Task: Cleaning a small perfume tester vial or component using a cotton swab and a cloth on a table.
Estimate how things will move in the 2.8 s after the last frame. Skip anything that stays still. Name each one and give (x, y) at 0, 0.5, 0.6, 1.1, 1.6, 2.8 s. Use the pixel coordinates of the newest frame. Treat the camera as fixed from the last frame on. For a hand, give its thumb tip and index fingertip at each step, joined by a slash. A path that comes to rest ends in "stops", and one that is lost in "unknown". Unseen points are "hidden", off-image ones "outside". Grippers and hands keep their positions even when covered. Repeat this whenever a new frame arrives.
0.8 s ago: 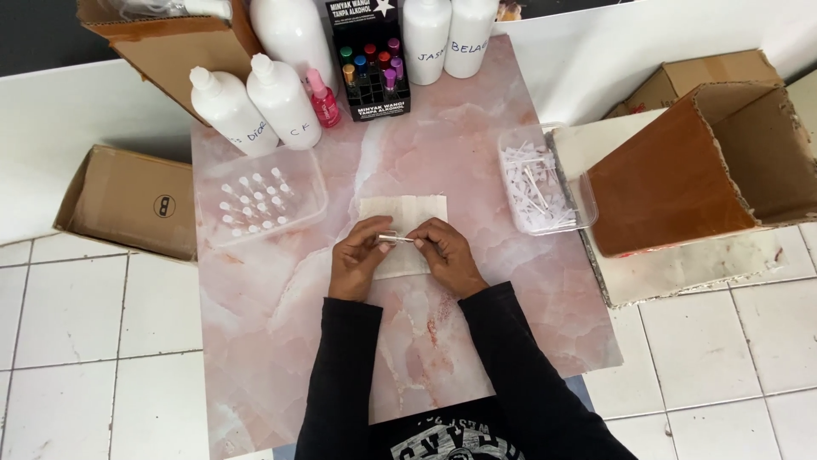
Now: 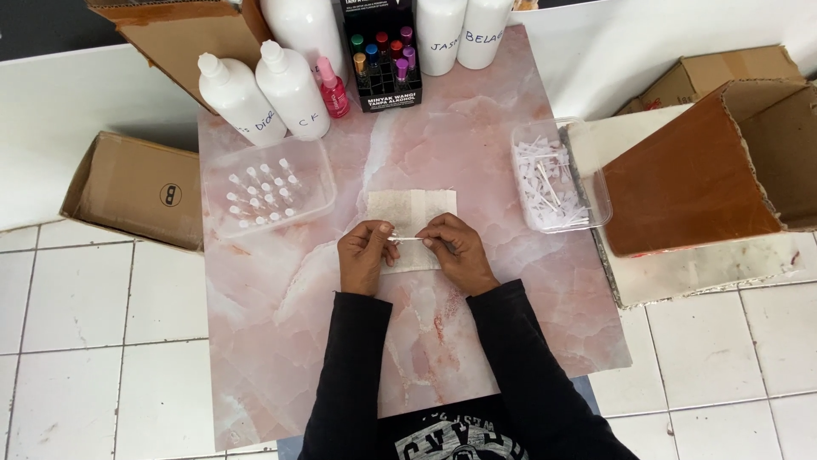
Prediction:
white cotton swab: (411, 239) (413, 234) (415, 230) (411, 232) (410, 230) (433, 215)
left hand: (388, 222)/(392, 227) (381, 222)/(396, 219) (369, 225)/(384, 209) (397, 240)/(399, 223) (387, 233)/(388, 221) (397, 241)/(390, 226)
right hand: (425, 238)/(416, 237) (425, 235)/(416, 234) (426, 234)/(417, 232) (423, 231)/(413, 230) (428, 230)/(418, 229) (416, 223)/(420, 220)

